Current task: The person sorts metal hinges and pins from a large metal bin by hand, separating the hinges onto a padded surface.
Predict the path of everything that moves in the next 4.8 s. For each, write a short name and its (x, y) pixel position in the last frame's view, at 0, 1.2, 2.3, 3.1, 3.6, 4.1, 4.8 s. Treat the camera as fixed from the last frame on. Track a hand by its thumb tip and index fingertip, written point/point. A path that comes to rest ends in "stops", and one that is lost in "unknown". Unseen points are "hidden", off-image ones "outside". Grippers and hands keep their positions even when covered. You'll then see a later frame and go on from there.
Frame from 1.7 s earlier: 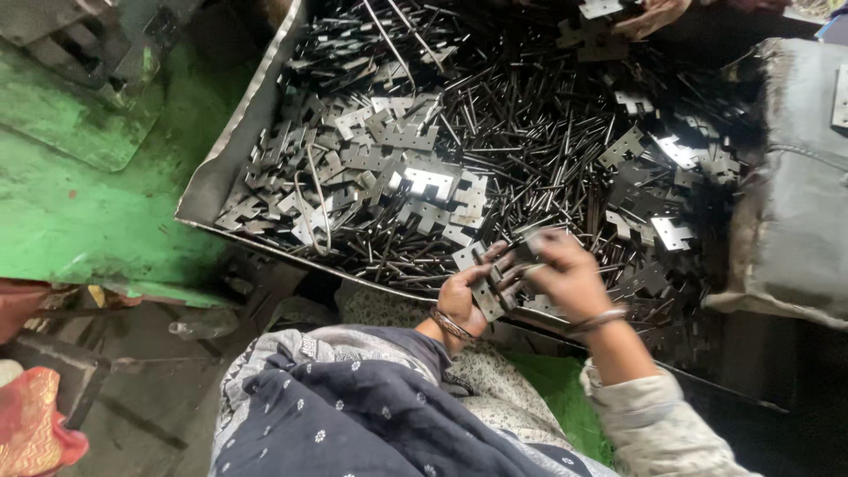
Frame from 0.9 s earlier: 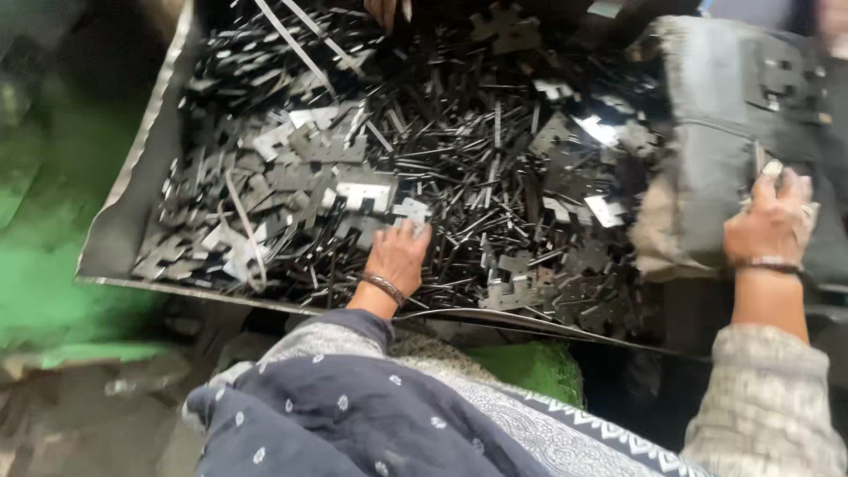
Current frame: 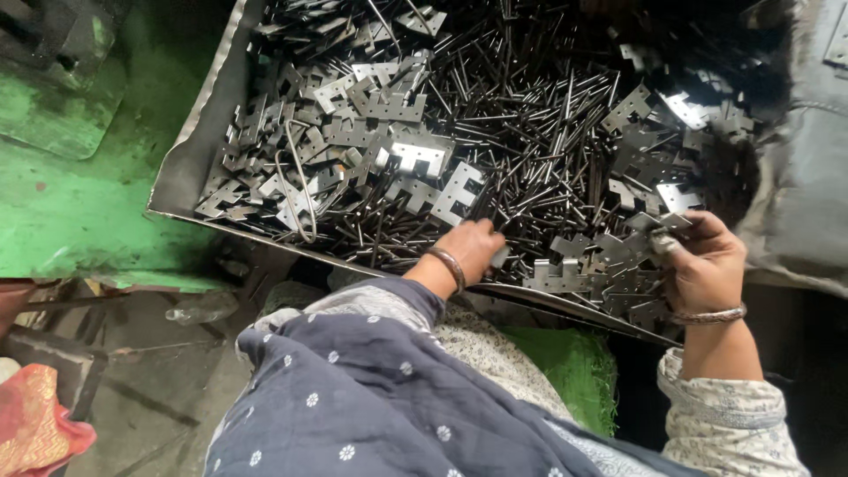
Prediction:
notched steel hinge leaf: (497, 254) outside hidden hidden hidden hidden hidden
notched steel hinge leaf: (673, 212) outside hidden hidden hidden hidden hidden
notched steel hinge leaf: (458, 193) (487, 178) (513, 256) (590, 214) outside outside outside
notched steel hinge leaf: hidden hidden (644, 239) (595, 229) outside outside outside
notched steel hinge leaf: (413, 193) (413, 193) (413, 193) (413, 193) (422, 196) (428, 171) (459, 204)
notched steel hinge leaf: hidden hidden hidden hidden hidden (620, 281) (570, 259)
left hand: (494, 259)/(503, 242) (455, 224)/(465, 206) (496, 256)/(496, 250) (558, 250)/(547, 221) (448, 229)/(449, 206) (436, 188)/(429, 137) (473, 191)/(481, 182)
right hand: (657, 239)/(665, 225) outside (686, 231)/(678, 229) (608, 247)/(604, 222) (775, 209)/(786, 183) (641, 280)/(630, 263) (596, 262)/(583, 247)

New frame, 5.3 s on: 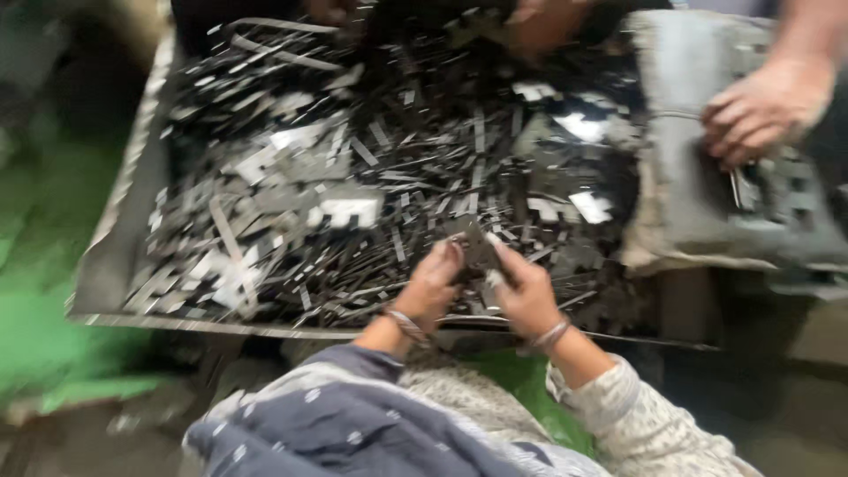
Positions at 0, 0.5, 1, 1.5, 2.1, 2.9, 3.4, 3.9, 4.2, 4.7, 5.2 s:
notched steel hinge leaf: (470, 248) (739, 176) hidden hidden hidden hidden hidden hidden hidden hidden hidden
notched steel hinge leaf: (480, 252) (744, 179) hidden hidden hidden hidden hidden hidden hidden hidden hidden
shiny steel hinge leaf: (344, 211) (364, 194) (410, 286) (345, 245) (432, 305) (738, 169) (753, 194) (730, 185) (730, 185) hidden hidden
notched steel hinge leaf: hidden hidden (503, 305) (453, 285) (477, 286) (744, 174) (769, 195) (746, 186) (746, 186) hidden hidden
notched steel hinge leaf: hidden hidden hidden hidden (341, 214) (365, 206) (316, 240) (404, 274) (410, 276) (375, 268) (436, 271)
notched steel hinge leaf: hidden hidden hidden hidden hidden hidden hidden (520, 283) (543, 265) (554, 249) (450, 280)
left hand: (470, 267)/(471, 242) (380, 216)/(376, 196) (411, 280)/(409, 267) (356, 266)/(341, 218) (410, 264)/(440, 266) (355, 217)/(366, 200) (249, 226)/(304, 189) (403, 271)/(403, 269) (405, 276)/(408, 273) (397, 261)/(403, 242) (436, 250)/(447, 244)
right hand: (494, 278)/(493, 241) (733, 213)/(745, 172) (526, 317)/(518, 290) (475, 288)/(457, 274) (488, 319)/(484, 290) (743, 190)/(751, 171) (772, 199)/(774, 181) (528, 294)/(516, 265) (561, 269)/(562, 248) (565, 268)/(555, 249) (469, 297)/(460, 255)

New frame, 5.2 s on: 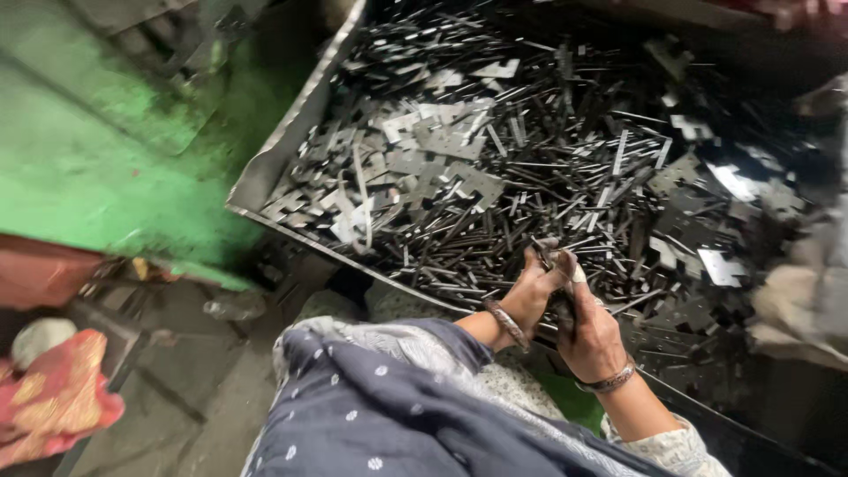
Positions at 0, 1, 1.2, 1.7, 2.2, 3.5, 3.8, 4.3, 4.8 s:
notched steel hinge leaf: (551, 272) outside outside hidden hidden hidden hidden hidden hidden
notched steel hinge leaf: (560, 285) outside outside hidden hidden hidden hidden hidden hidden
notched steel hinge leaf: hidden (492, 167) (495, 182) (505, 212) (529, 280) (595, 233) (774, 258) outside hidden
notched steel hinge leaf: hidden hidden hidden (713, 335) (681, 291) (605, 240) (780, 273) outside hidden
notched steel hinge leaf: hidden hidden hidden hidden hidden hidden (402, 188) (408, 199) (506, 252)
left hand: (554, 251)/(563, 250) (499, 200)/(510, 176) (500, 212)/(505, 197) (515, 197)/(531, 179) (513, 280)/(520, 274) (501, 246)/(481, 229) (378, 188)/(377, 185) (363, 176)/(396, 174) (509, 255)/(505, 241)
right hand: (572, 308)/(582, 264) outside (702, 308)/(693, 279) (687, 395)/(691, 359) (673, 320)/(680, 306) (615, 284)/(621, 247) (778, 297)/(797, 262) outside (613, 282)/(616, 218)

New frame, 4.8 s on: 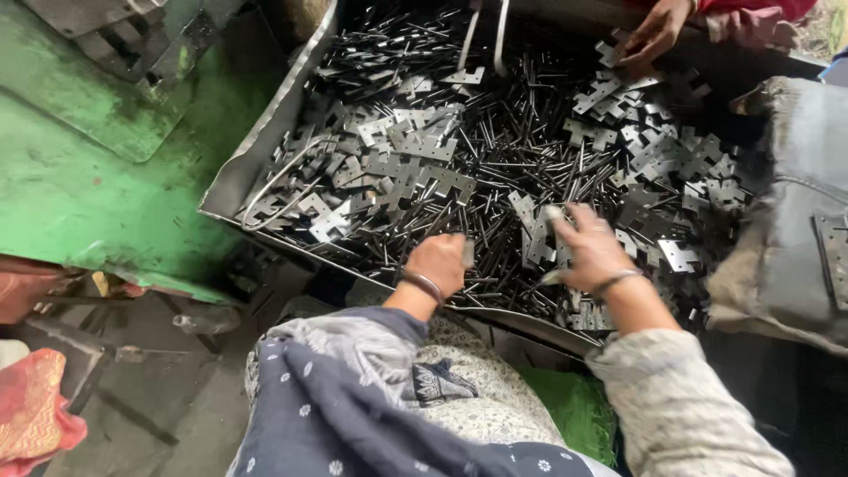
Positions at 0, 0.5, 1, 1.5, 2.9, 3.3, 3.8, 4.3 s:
notched steel hinge leaf: (465, 252) (483, 264) (484, 272) (513, 234) outside outside hidden hidden
notched steel hinge leaf: (556, 232) (580, 238) (546, 239) (523, 233) outside outside hidden hidden
notched steel hinge leaf: hidden hidden hidden hidden (479, 274) (479, 249) (495, 267) (754, 230)
notched steel hinge leaf: hidden hidden hidden hidden (560, 226) (653, 267) (508, 271) (763, 239)
left hand: (467, 254)/(463, 241) (482, 264)/(485, 255) (483, 261)/(499, 247) (501, 245)/(496, 232) (466, 269)/(465, 272) (471, 256)/(478, 253) (484, 238)/(513, 247) (436, 236)/(425, 213)
right hand: (565, 273)/(563, 213) (603, 229)/(602, 211) (544, 261)/(534, 233) (530, 274)/(523, 234) (574, 240)/(575, 219) (644, 253)/(643, 236) (533, 306)/(497, 293) (770, 261)/(768, 249)

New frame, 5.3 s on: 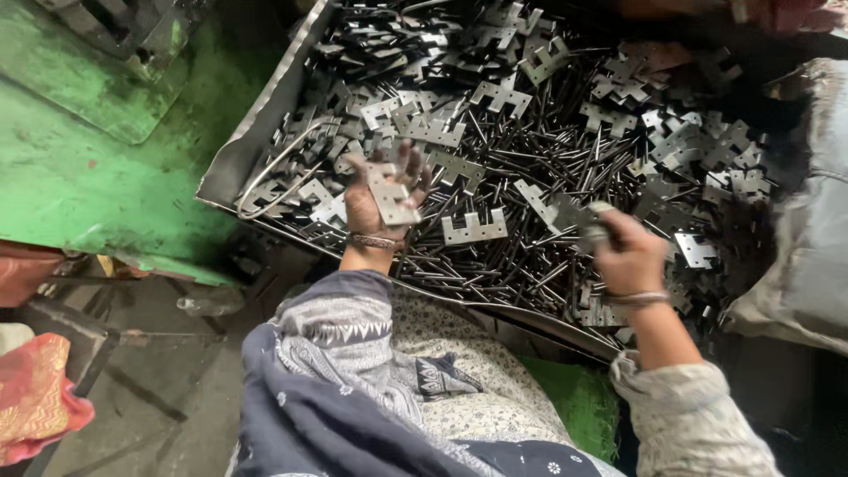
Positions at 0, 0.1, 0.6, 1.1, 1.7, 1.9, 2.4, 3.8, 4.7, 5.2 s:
notched steel hinge leaf: (391, 193) (429, 192) (505, 216) (537, 260) outside outside hidden hidden hidden hidden
notched steel hinge leaf: (580, 221) (618, 221) (638, 242) (544, 267) outside outside hidden hidden hidden hidden
notched steel hinge leaf: (474, 227) (474, 227) (474, 227) (474, 227) (495, 216) (470, 190) (455, 155) (731, 232) hidden hidden
notched steel hinge leaf: (537, 203) (537, 203) (537, 203) (537, 203) (537, 203) (537, 203) (533, 192) (716, 244) hidden hidden
notched steel hinge leaf: hidden hidden hidden hidden hidden hidden hidden (477, 139) (471, 169) (519, 228)
left hand: (373, 157)/(391, 146) (433, 165)/(444, 158) (508, 232)/(509, 221) (525, 217)/(548, 227) (475, 239)/(481, 212) (471, 211)/(471, 199) (471, 173)/(477, 150) (493, 166)/(508, 154) (485, 157)/(490, 159) (509, 228)/(509, 226)
right hand: (596, 233)/(595, 213) (641, 234)/(646, 215) (658, 264)/(659, 246) (556, 281)/(568, 244) outside outside (539, 222)/(541, 187) (727, 279)/(738, 255) (642, 298)/(639, 281) (634, 294)/(635, 274)

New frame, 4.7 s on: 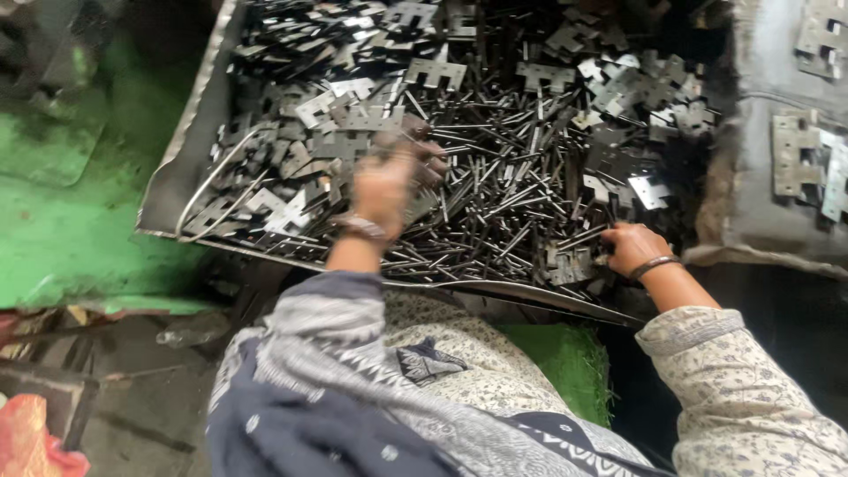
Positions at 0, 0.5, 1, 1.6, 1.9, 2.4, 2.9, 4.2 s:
notched steel hinge leaf: (404, 166) (476, 212) (404, 217) (471, 250) (576, 200) (781, 172) (806, 182) hidden
notched steel hinge leaf: (603, 241) (597, 249) (598, 238) (479, 257) (587, 203) (790, 176) (818, 182) hidden
notched steel hinge leaf: hidden hidden hidden hidden hidden (339, 171) (374, 190) (422, 189)
notched steel hinge leaf: hidden hidden hidden hidden hidden hidden (570, 265) (588, 213)
left hand: (414, 151)/(422, 152) (464, 215)/(465, 212) (417, 197)/(421, 193) (459, 209)/(479, 233) (422, 188)/(394, 174) (369, 198)/(353, 181) (352, 176)/(364, 149) (432, 211)/(423, 187)
right hand: (608, 259)/(603, 243) (601, 256)/(599, 237) (594, 252)/(586, 229) (487, 297)/(465, 264) (603, 225)/(602, 189) (740, 206)/(752, 173) (575, 280)/(587, 238) (585, 224)/(585, 194)

